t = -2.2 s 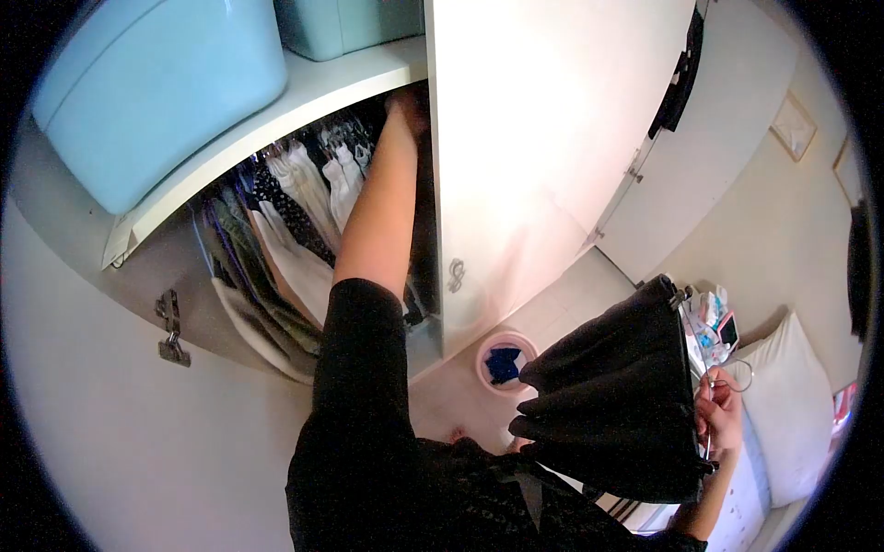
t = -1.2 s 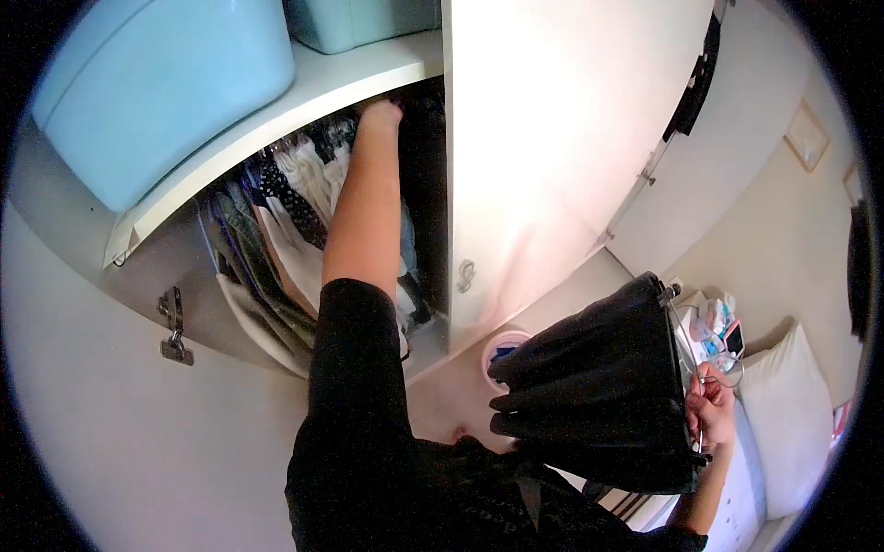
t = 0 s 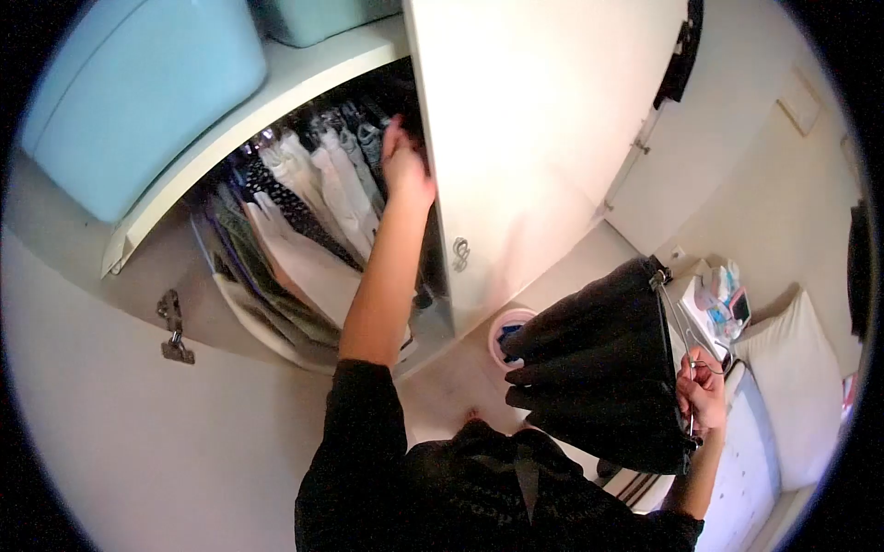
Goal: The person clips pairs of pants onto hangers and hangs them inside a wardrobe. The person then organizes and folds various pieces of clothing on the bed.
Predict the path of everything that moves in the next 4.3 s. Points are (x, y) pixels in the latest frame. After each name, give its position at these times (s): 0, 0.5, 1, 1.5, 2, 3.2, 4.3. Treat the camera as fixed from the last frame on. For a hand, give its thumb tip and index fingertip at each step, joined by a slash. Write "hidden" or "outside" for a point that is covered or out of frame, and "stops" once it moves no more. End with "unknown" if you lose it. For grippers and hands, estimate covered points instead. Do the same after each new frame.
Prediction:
gray trousers on a clip hanger: (605, 367) (616, 388) (651, 451) (693, 503) (725, 498) (682, 514) (667, 518)
metal clip hanger: (396, 135) (437, 270) (651, 368) (720, 434) (735, 436) (713, 493) (697, 529)
left hand: (402, 130)/(402, 113) (480, 254)/(489, 245) (656, 375)/(661, 379) (730, 439)/(725, 436) (752, 427)/(744, 437) (708, 502)/(704, 504) (699, 528)/(697, 528)
right hand: (677, 383)/(686, 362) (683, 416)/(690, 403) (701, 492)/(709, 484) (740, 530)/(742, 527) (771, 506)/(764, 512) outside (680, 548)/(681, 544)

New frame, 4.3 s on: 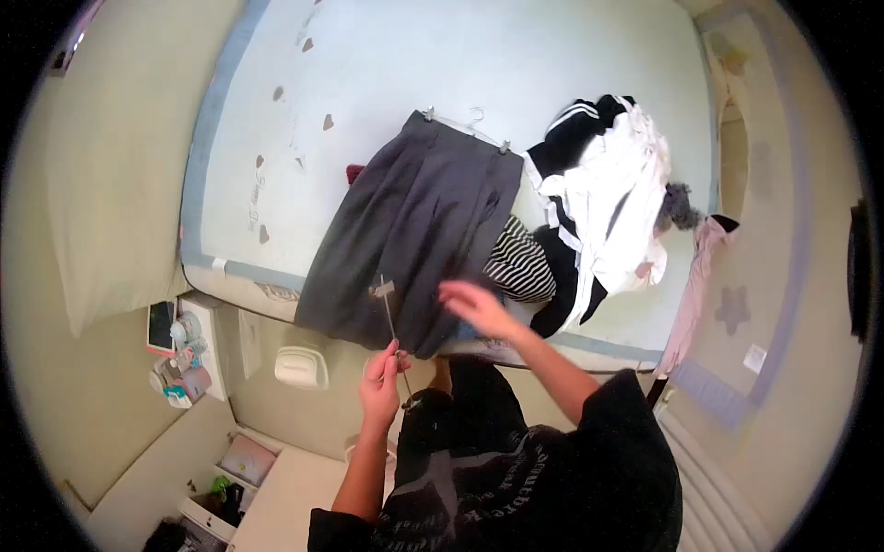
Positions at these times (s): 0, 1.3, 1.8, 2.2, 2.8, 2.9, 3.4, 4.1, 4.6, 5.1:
metal clip hanger: (395, 345) (580, 339) (604, 327) (602, 320) (591, 313) (589, 314) (583, 318) (570, 308) (549, 318) (625, 291)
black jeans: (608, 110) (608, 110) (608, 110) (608, 110) (608, 110) (608, 110) (608, 110) (608, 110) (595, 220) (621, 267)
white shirt: (622, 179) (622, 179) (622, 179) (642, 191) (691, 330) (693, 328) (691, 318) stops
white long-sleeved garment: (569, 207) (569, 207) (569, 207) (569, 207) (569, 207) (569, 207) (591, 216) (644, 317) stops
left hand: (390, 358)/(393, 341) (580, 331)/(580, 332) (607, 323)/(604, 322) (605, 316)/(603, 316) (593, 307)/(591, 308) (592, 307)/(589, 309) (584, 312)/(583, 312) (576, 306)/(572, 304) (562, 325)/(554, 313) (639, 296)/(626, 272)
right hand: (452, 305)/(443, 288) (624, 274)/(632, 261) (632, 267)/(643, 255) (637, 244)/(634, 242) (705, 371)/(704, 370) (689, 357)/(691, 358) (636, 250)/(646, 224) (680, 305)/(686, 293) (633, 231)/(637, 232) (622, 367)/(625, 355)

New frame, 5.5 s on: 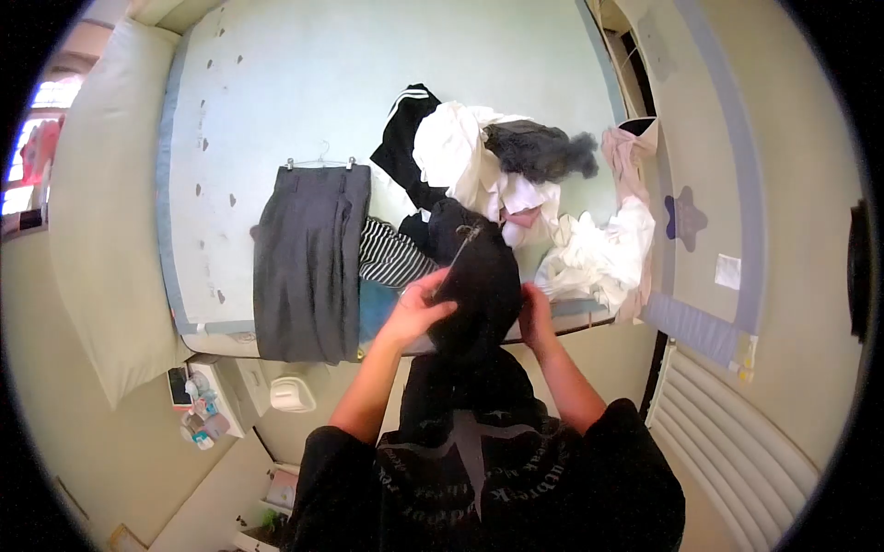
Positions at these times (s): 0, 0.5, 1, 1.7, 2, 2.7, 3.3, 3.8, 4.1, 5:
metal clip hanger: (445, 276) (323, 310) (296, 237) (233, 92) hidden hidden hidden hidden hidden hidden
black jeans: (477, 283) (468, 279) (460, 345) (644, 353) (669, 399) (143, 389) outside (440, 524) outside outside
left hand: (455, 308)/(460, 272) (364, 324)/(355, 275) (310, 270)/(305, 143) (333, 170)/(273, 117) unknown
right hand: (524, 286)/(511, 283) (514, 263)/(525, 192) (560, 379)/(637, 253) unknown

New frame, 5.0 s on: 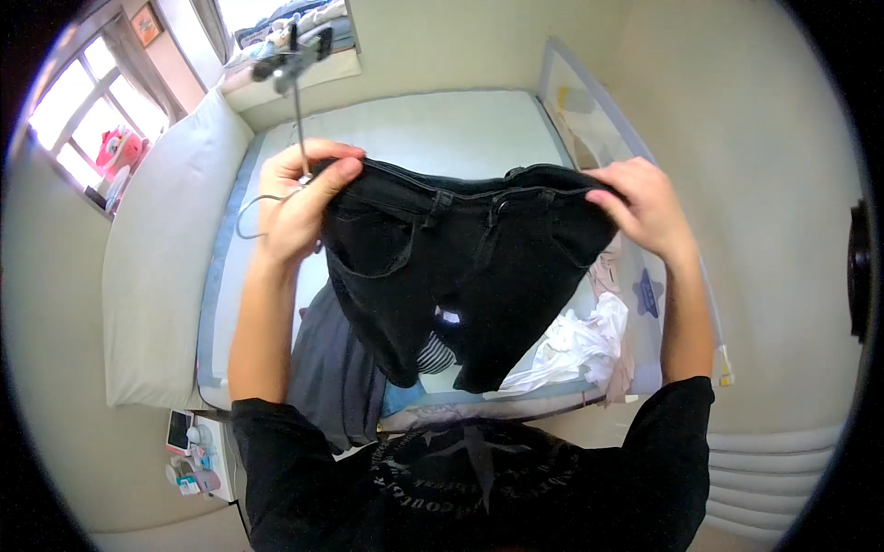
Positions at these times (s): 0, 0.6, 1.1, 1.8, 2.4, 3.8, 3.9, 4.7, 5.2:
metal clip hanger: (303, 166) (356, 218) (357, 237) (374, 283) (370, 248) (458, 266) (451, 264) (387, 289) (371, 289)
black jeans: (456, 262) (423, 285) (440, 296) (443, 322) (441, 312) (457, 332) (464, 322) (456, 322) (450, 325)
left hand: (354, 167)/(356, 155) (398, 221)/(400, 213) (383, 249)/(357, 247) (383, 298)/(365, 293) (380, 256)/(350, 244) (468, 306)/(453, 270) (462, 301)/(442, 268) (411, 321)/(384, 296) (402, 313)/(372, 290)
right hand: (596, 198)/(595, 180) (466, 261)/(479, 238) (487, 264)/(492, 245) (504, 285)/(502, 273) (505, 290)/(505, 280) (490, 311)/(476, 282) (505, 306)/(497, 276) (500, 301)/(512, 291) (508, 329)/(504, 307)

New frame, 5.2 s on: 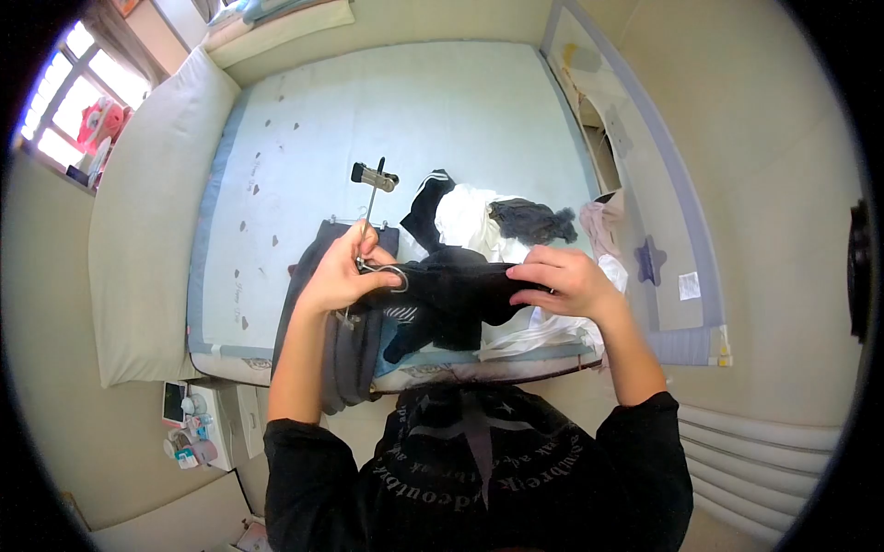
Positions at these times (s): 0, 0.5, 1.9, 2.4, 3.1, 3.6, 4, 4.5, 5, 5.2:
metal clip hanger: (362, 251) (361, 247) (379, 248) (437, 267) (453, 271) (465, 262) (465, 255) (462, 263) stops
black jeans: (453, 293) (450, 288) (450, 291) (465, 304) (460, 319) (465, 319) (464, 314) (472, 311) stops
left hand: (398, 278)/(363, 252) (397, 274)/(363, 246) (386, 224)/(398, 238) (448, 269)/(460, 227) (493, 284)/(486, 243) (489, 277)/(496, 237) (478, 273)/(491, 235) (475, 270)/(493, 258) (491, 272)/(503, 257) (489, 275)/(501, 258)
right hand: (518, 299)/(515, 275) (524, 285)/(544, 276) (514, 272)/(521, 262) (515, 277)/(518, 256) (510, 289)/(493, 252) (504, 293)/(494, 243) (513, 289)/(510, 240) (527, 278)/(530, 225) (523, 279)/(536, 254) (523, 275)/(533, 252)

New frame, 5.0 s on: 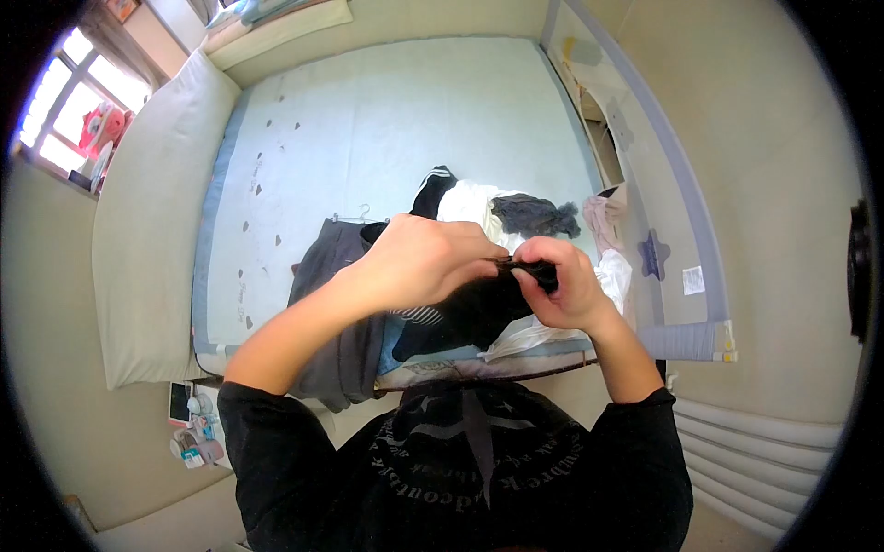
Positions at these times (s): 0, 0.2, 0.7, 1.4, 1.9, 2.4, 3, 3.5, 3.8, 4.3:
metal clip hanger: (456, 258) (455, 259) (410, 246) (471, 216) (525, 203) (538, 210) (531, 219) (525, 220) (537, 220) (545, 216)
black jeans: (467, 306) (466, 307) (463, 307) (471, 274) (485, 267) (458, 275) (436, 293) (431, 288) (444, 276) (442, 280)
left hand: (484, 269)/(498, 254) (483, 272)/(495, 255) (501, 265)/(495, 246) (406, 238)/(395, 214) (437, 221)/(414, 208) (469, 217)/(448, 198) (459, 222)/(450, 193) (449, 228)/(448, 188) (438, 236)/(431, 213) (456, 221)/(451, 206)
right hand: (518, 275)/(530, 251) (519, 271)/(528, 248) (497, 270)/(496, 227) (568, 239)/(575, 220) (615, 227)/(620, 212) (581, 216)/(605, 148) (474, 218)/(476, 183) (480, 228)/(471, 183) (496, 230)/(479, 196) (496, 232)/(488, 181)

